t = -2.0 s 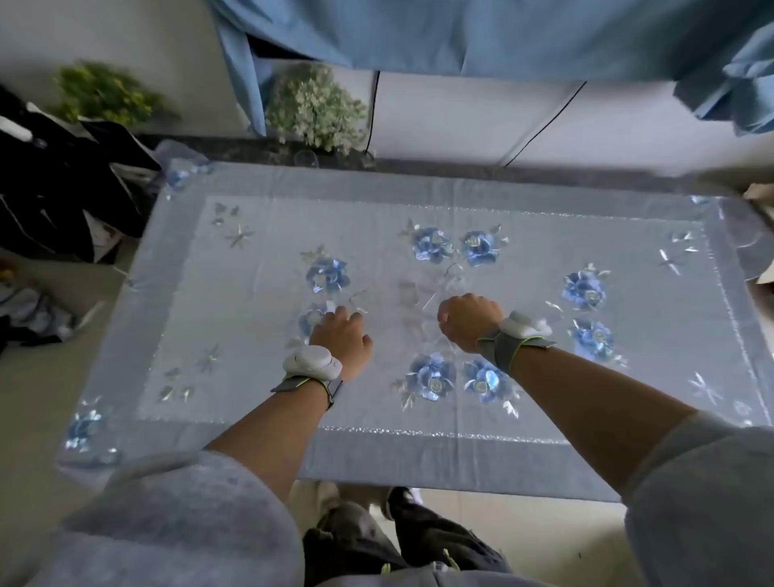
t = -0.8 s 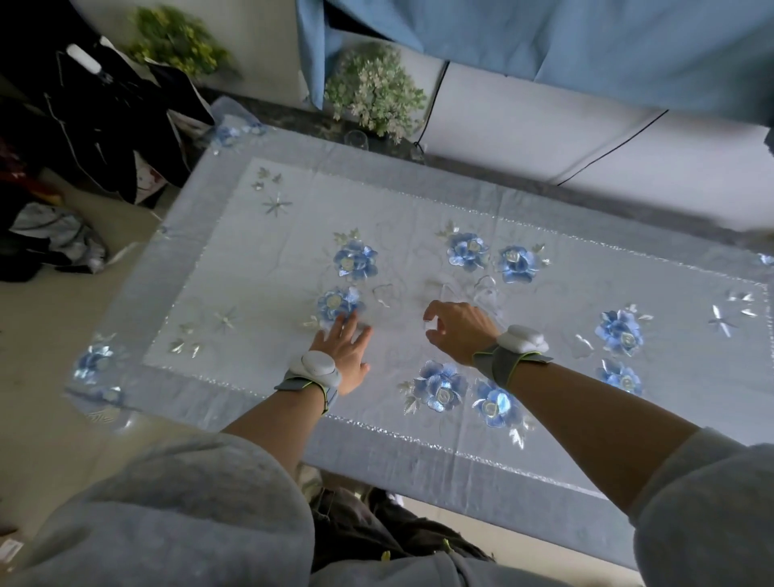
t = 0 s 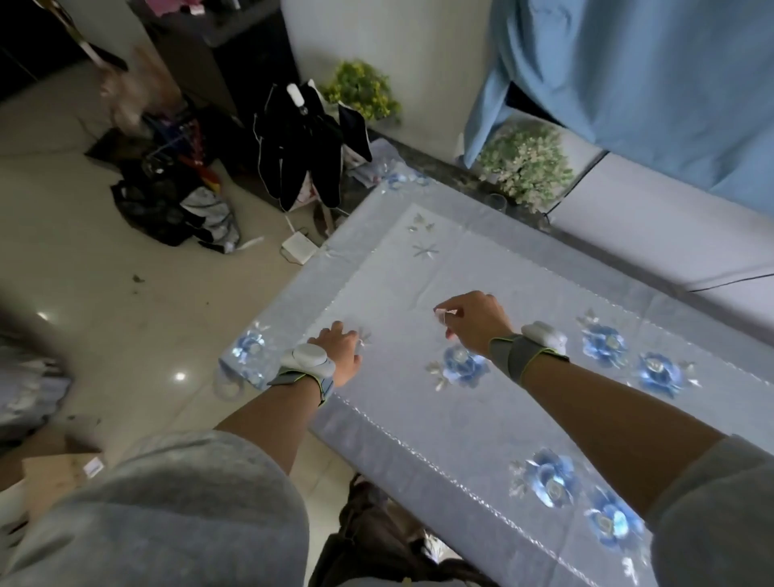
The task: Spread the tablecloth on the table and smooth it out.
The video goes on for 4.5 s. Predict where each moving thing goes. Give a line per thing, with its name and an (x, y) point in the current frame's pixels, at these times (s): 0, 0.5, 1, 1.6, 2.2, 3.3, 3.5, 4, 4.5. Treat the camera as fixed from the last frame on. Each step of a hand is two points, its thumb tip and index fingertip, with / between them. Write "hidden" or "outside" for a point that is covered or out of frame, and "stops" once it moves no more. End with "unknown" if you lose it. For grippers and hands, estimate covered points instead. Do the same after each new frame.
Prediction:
clear plastic tablecloth clip: (443, 316) (368, 270) (335, 268) (338, 230) (327, 222) (325, 228) stops
left hand: (358, 352)/(351, 337) (304, 294)/(299, 280) (292, 276)/(291, 287) (302, 262)/(301, 284) (322, 244)/(318, 263) stops
right hand: (444, 311)/(434, 310) (372, 259)/(361, 259) (340, 263)/(339, 264) (340, 231)/(336, 230) (325, 213)/(326, 212) (316, 225)/(321, 228) (316, 224)/(319, 227) (318, 222)/(323, 229) (321, 222)/(328, 229)

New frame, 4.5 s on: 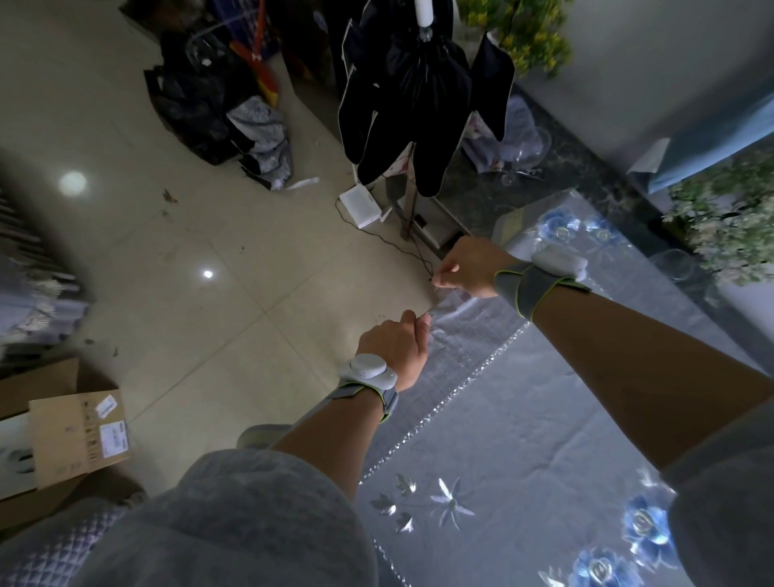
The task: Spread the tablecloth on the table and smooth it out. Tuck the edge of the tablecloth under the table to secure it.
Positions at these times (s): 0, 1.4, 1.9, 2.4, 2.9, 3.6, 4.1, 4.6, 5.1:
clear plastic tablecloth clip: (443, 295) (445, 304) (431, 311) stops
clear plastic tablecloth clip: hidden hidden hidden hidden outside outside outside (732, 578) (747, 440)
left hand: (426, 314)/(409, 328) (426, 315)/(409, 325) (434, 344)/(422, 325) (613, 487)/(591, 460) outside outside outside (645, 575)/(635, 539) (660, 380)/(649, 361)
right hand: (433, 277)/(437, 284) (443, 281)/(444, 288) (539, 335)/(533, 331) (756, 549)/(736, 530) outside outside outside outside outside

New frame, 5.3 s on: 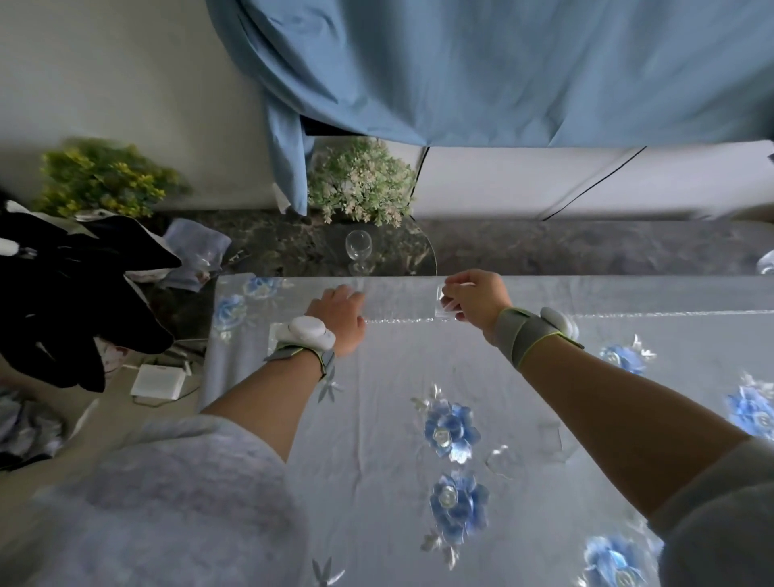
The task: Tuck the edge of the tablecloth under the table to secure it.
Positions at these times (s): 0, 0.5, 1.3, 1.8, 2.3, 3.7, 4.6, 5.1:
clear plastic tablecloth clip: (443, 303) (413, 270) (385, 274) (386, 276) (387, 275) (386, 283) stops
left hand: (359, 315)/(359, 298) (358, 265)/(345, 288) (358, 263)/(344, 289) (358, 263)/(345, 291) (358, 263)/(346, 292) (359, 264)/(346, 291) (351, 298)/(347, 286) (452, 369)/(447, 368)
right hand: (449, 291)/(445, 287) (408, 253)/(403, 254) (376, 261)/(379, 265) (380, 264)/(380, 262) (386, 259)/(387, 262) (384, 274)/(382, 273) (412, 284)/(407, 282) (558, 372)/(554, 376)

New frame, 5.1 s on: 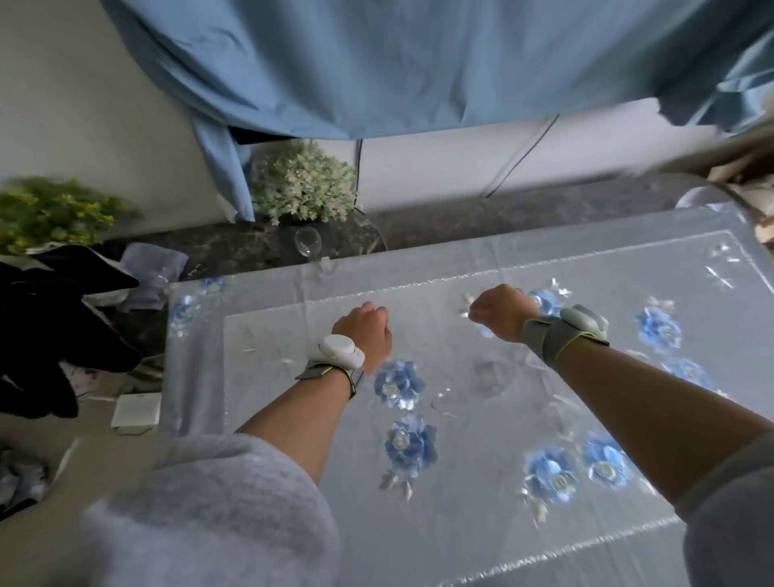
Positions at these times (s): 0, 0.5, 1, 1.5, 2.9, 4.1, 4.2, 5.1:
clear plastic tablecloth clip: (491, 376) (491, 376) (499, 368) (507, 350) (500, 227) (508, 230) (507, 231) (510, 238)
left hand: (386, 326)/(384, 327) (452, 400)/(446, 384) (459, 424)/(445, 380) (460, 399)/(448, 392) (484, 228)/(473, 248) stops
right hand: (477, 314)/(477, 319) (543, 384)/(529, 376) (500, 367)/(496, 355) (509, 348)/(510, 347) (498, 214)/(500, 220) (499, 216)/(502, 225) (500, 215)/(503, 227) (504, 225)/(507, 236)

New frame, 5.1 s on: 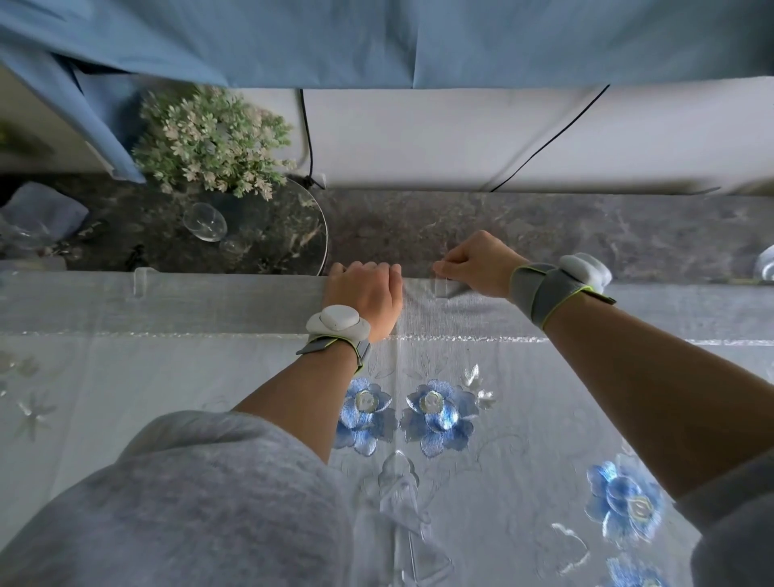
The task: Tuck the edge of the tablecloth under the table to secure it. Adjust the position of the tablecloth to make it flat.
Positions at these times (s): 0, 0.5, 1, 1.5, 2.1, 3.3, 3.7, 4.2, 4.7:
clear plastic tablecloth clip: hidden hidden (428, 557) (428, 557) (443, 578) (675, 488) outside outside (747, 264)
left hand: (394, 263)/(380, 293) (394, 265)/(380, 294) (394, 280)/(380, 285) (357, 419)/(358, 398) outside/(346, 513) (510, 492)/(488, 473) (670, 424)/(635, 408) (702, 338)/(672, 321) (680, 274)/(635, 287)
right hand: (435, 264)/(438, 280) (437, 268)/(436, 279) (476, 301)/(458, 292) (460, 470)/(450, 469) outside/(439, 566) (709, 501)/(679, 468) outside outside (760, 248)/(761, 253)

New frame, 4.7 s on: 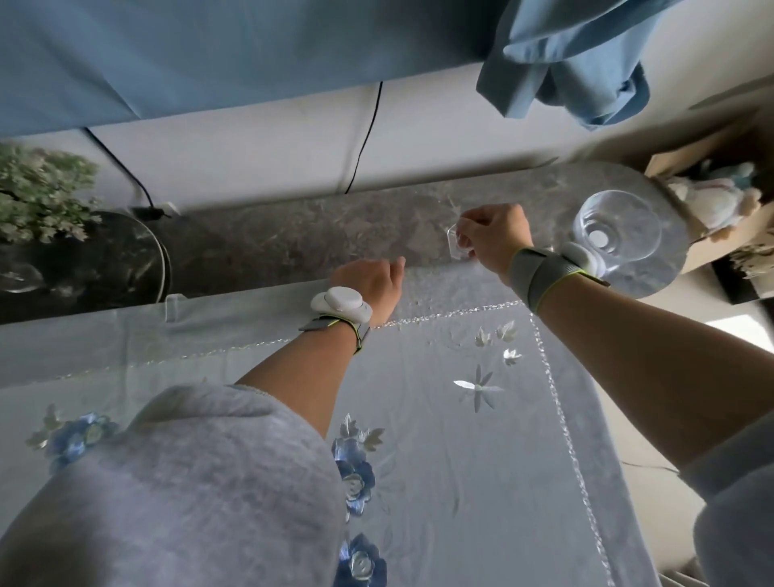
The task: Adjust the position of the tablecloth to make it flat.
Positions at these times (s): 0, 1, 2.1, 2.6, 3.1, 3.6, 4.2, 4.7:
clear plastic tablecloth clip: (457, 241) (433, 250) (441, 264) (442, 269) (444, 269) (449, 268) (440, 275) (440, 275)
left hand: (400, 259)/(385, 275) (398, 254)/(380, 288) (399, 255)/(380, 291) (399, 255)/(380, 290) (397, 255)/(379, 288) (374, 282)/(372, 271) (200, 426)/(207, 406) outside
right hand: (463, 224)/(456, 231) (424, 239)/(429, 240) (426, 250)/(430, 255) (430, 256)/(434, 255) (431, 255)/(436, 255) (435, 257)/(438, 268) (346, 374)/(347, 352) (225, 586)/(220, 544)

